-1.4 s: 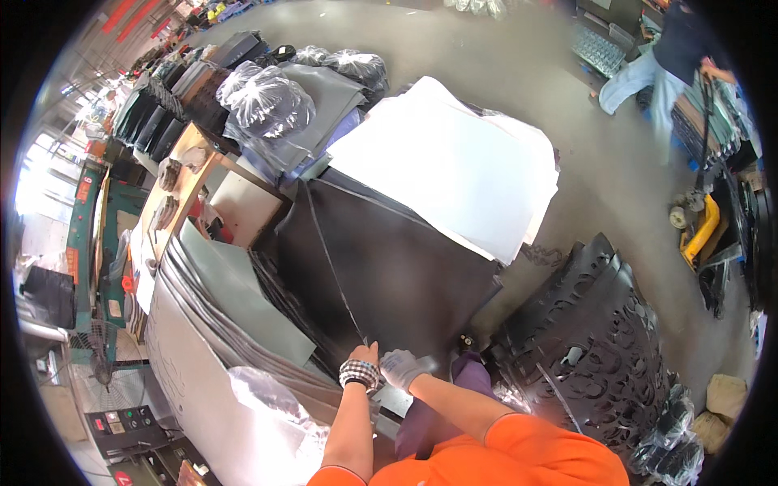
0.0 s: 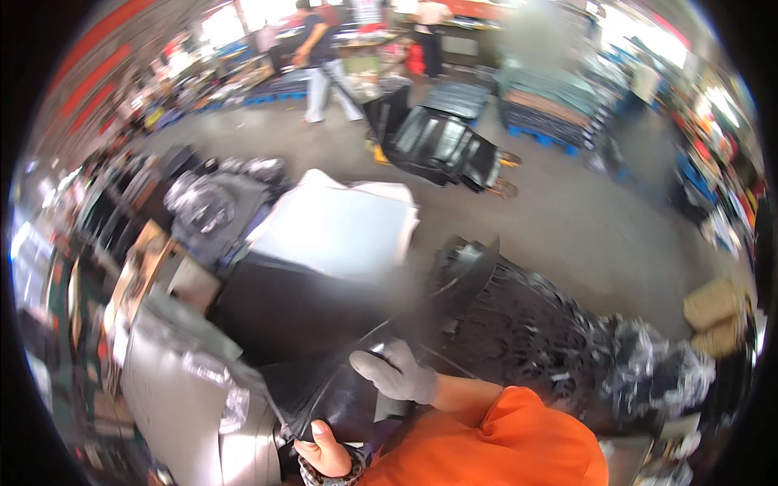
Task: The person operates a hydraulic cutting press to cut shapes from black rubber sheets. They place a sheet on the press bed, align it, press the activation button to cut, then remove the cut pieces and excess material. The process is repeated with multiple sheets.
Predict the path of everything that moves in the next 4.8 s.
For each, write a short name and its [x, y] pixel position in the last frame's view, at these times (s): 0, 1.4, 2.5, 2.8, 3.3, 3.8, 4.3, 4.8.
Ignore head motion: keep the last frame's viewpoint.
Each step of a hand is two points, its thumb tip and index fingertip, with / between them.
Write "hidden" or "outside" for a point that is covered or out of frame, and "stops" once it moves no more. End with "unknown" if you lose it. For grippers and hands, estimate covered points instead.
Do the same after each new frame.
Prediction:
black rubber sheet: [353, 377] outside outside outside outside hidden hidden hidden
left hand: [313, 423]/[324, 412] outside unknown
right hand: [355, 359]/[365, 376] outside outside unknown

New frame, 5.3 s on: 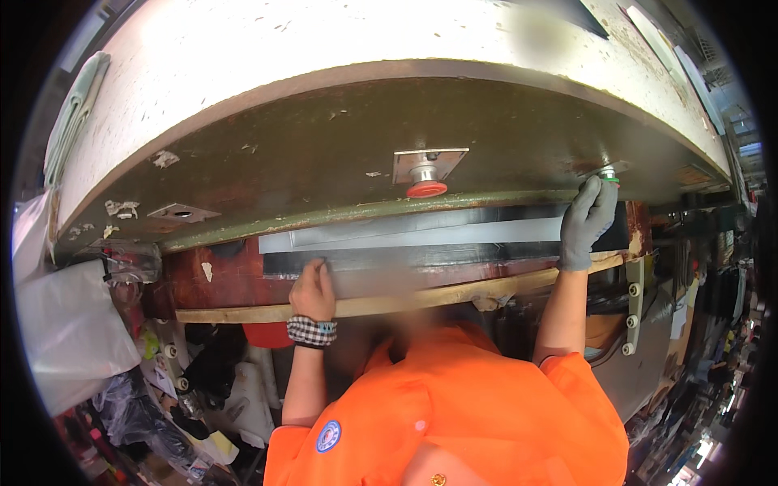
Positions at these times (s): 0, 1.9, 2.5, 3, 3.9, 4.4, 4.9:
black rubber sheet: [407, 222] [442, 293] [441, 284] [439, 303] [437, 297] [439, 285] [423, 238]
black U-shaped rubber cutout: hidden [375, 363] [285, 320] [345, 363] [265, 343] [159, 324] [233, 342]
red wooden sliding press table: [407, 255] [397, 291] stops
left hand: [323, 274]/[320, 269] [395, 387]/[389, 379] [246, 355]/[259, 338] [306, 374]/[326, 370] [215, 376]/[227, 373] [136, 367]/[141, 359] [275, 369]/[261, 357]
right hand: [591, 180]/[584, 182] [437, 399]/[420, 399] [427, 385]/[398, 379] [403, 423]/[397, 424] [393, 401]/[403, 407] [440, 385]/[434, 388] [484, 376]/[476, 378]

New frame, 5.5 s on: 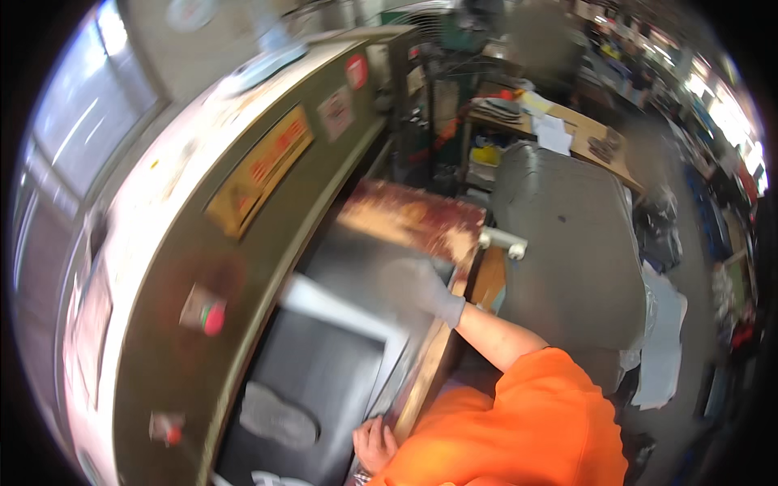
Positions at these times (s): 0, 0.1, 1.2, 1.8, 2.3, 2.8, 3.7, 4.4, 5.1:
black rubber sheet: [310, 401] [310, 401] [310, 401] [310, 401] [310, 401] [310, 401] [303, 408] [298, 440] outside
grey metal cutting die: [278, 417] [278, 417] [278, 417] [278, 417] [278, 417] [259, 423] hidden [429, 288] [429, 288]
left hand: [380, 442]/[375, 433] [390, 424]/[384, 415] [336, 384]/[326, 378] [341, 400]/[333, 394] [365, 393]/[357, 391] [378, 410]/[372, 413] [391, 452]/[372, 446] outside unknown
right hand: [386, 293]/[383, 300] [404, 248]/[399, 256] [410, 83]/[408, 85] [422, 88]/[417, 88] [381, 198]/[374, 201] [292, 421]/[269, 387] [378, 341]/[367, 321] [371, 356]/[359, 317] [434, 481]/[420, 483]

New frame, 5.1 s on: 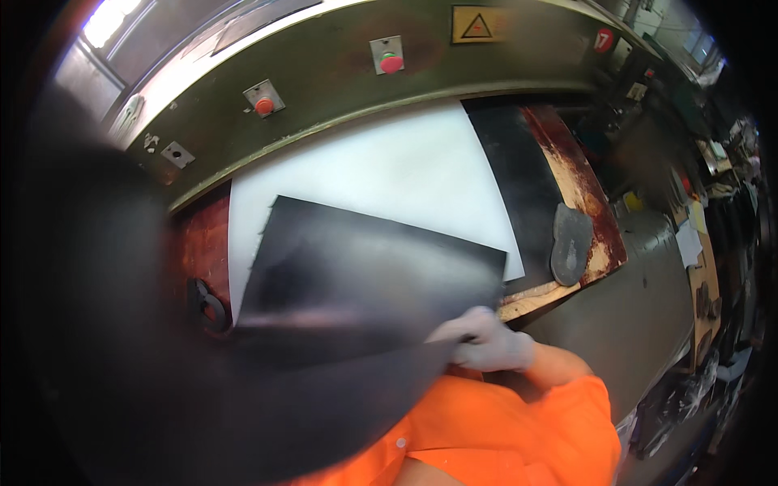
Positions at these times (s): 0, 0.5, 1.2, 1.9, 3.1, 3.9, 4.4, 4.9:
black rubber sheet: [328, 340] [363, 243] [328, 231] [355, 238] [325, 257] [419, 209] [492, 209] [492, 209]
grey metal cutting die: [570, 244] [570, 244] [570, 244] [570, 244] [570, 244] [570, 244] [566, 232] [568, 226]
left hand: [173, 145]/[159, 129] [249, 311]/[246, 329] [275, 286]/[262, 288] [240, 280]/[230, 253] outside [334, 310]/[327, 281] [321, 282]/[309, 259] [284, 291]/[270, 274]
right hand: [442, 352]/[433, 341] [513, 322]/[507, 315] [531, 224]/[538, 220] [484, 215]/[496, 196] [461, 256]/[469, 241] [365, 301]/[370, 267] [527, 255]/[555, 244] [544, 245]/[570, 236]

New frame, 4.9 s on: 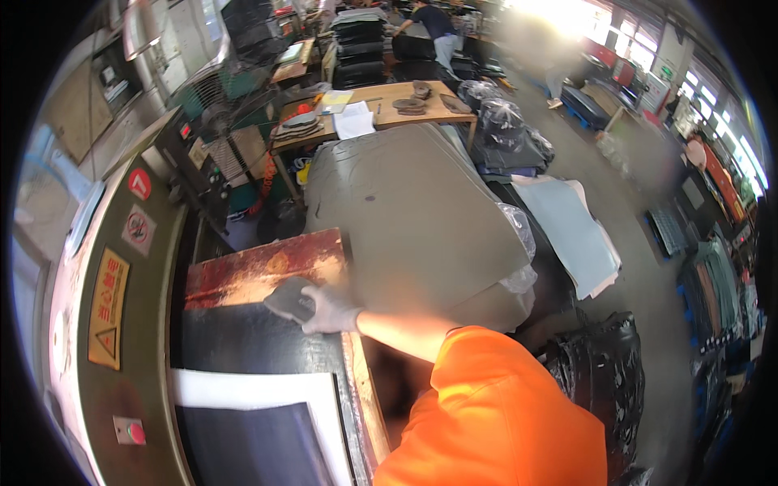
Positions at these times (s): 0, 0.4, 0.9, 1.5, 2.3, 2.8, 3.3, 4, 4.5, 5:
grey metal cutting die: [294, 301] [280, 468] outside outside outside outside outside outside stops
red wooden sliding press table: [274, 383] [274, 383] [274, 383] outside outside outside outside outside outside [239, 437]
right hand: [310, 330]/[307, 294] [315, 469]/[286, 436] outside [174, 440]/[171, 434] [248, 470]/[238, 469] outside outside [194, 469]/[183, 462] [159, 435]/[163, 435] [270, 485]/[273, 480]

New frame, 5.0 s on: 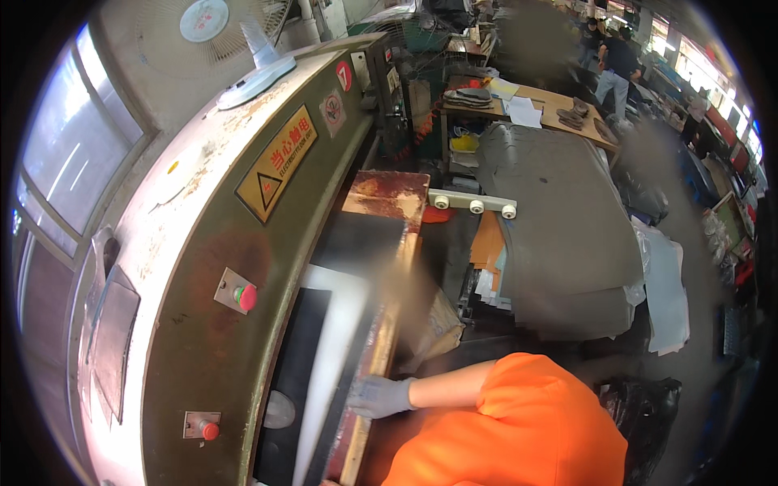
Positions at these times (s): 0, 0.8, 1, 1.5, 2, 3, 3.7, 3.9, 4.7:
grey metal cutting die: [277, 409] [317, 393] [322, 389] [266, 370] [283, 374] [312, 380] [283, 335] stops
red wooden sliding press table: [340, 352] [351, 427] [351, 427] [323, 407] [321, 352] [343, 410] [320, 400] [315, 393] [322, 333]
left hand: [324, 480]/[325, 485] outside outside [332, 471]/[329, 471] [307, 474]/[305, 475] outside [321, 480]/[313, 474] [313, 471]/[309, 467] [309, 463]/[310, 466]
right hand: [354, 411]/[358, 406] [361, 412]/[335, 375] [364, 402]/[337, 374] [252, 318]/[258, 318] [313, 384]/[317, 378] [341, 393]/[332, 358] [263, 318]/[266, 313] [243, 309]/[240, 305] [342, 395]/[340, 385]

